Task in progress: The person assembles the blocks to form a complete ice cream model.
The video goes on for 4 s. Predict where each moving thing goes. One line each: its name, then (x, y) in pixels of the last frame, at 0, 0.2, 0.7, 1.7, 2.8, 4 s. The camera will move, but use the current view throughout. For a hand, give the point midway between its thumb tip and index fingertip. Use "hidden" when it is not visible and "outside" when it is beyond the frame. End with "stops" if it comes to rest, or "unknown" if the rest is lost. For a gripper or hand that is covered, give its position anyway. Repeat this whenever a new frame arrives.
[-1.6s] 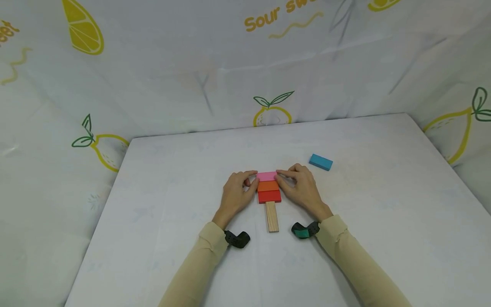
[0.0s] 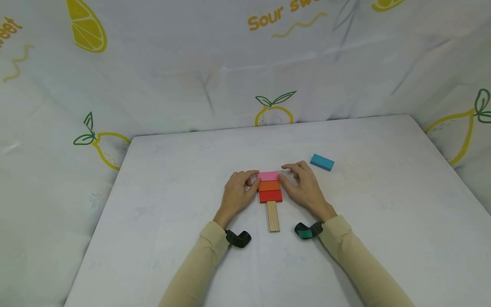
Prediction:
blue wooden block: (322, 162) (322, 162) (322, 162) (322, 162) (314, 163) (297, 164)
right hand: (287, 174) (289, 172) (309, 164) (331, 161) (323, 163) (306, 165)

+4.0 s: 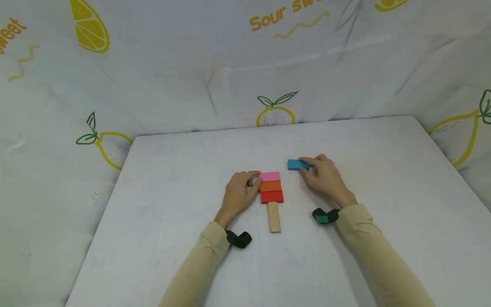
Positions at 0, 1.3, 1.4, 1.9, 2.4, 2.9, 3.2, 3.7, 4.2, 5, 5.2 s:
blue wooden block: (298, 165) (286, 166) (285, 167) (282, 168) (280, 168) (279, 168) (276, 168) (273, 168) (271, 168) stops
right hand: (308, 165) (295, 166) (294, 167) (290, 168) (291, 166) (295, 166) (292, 166) (289, 167) (287, 167) stops

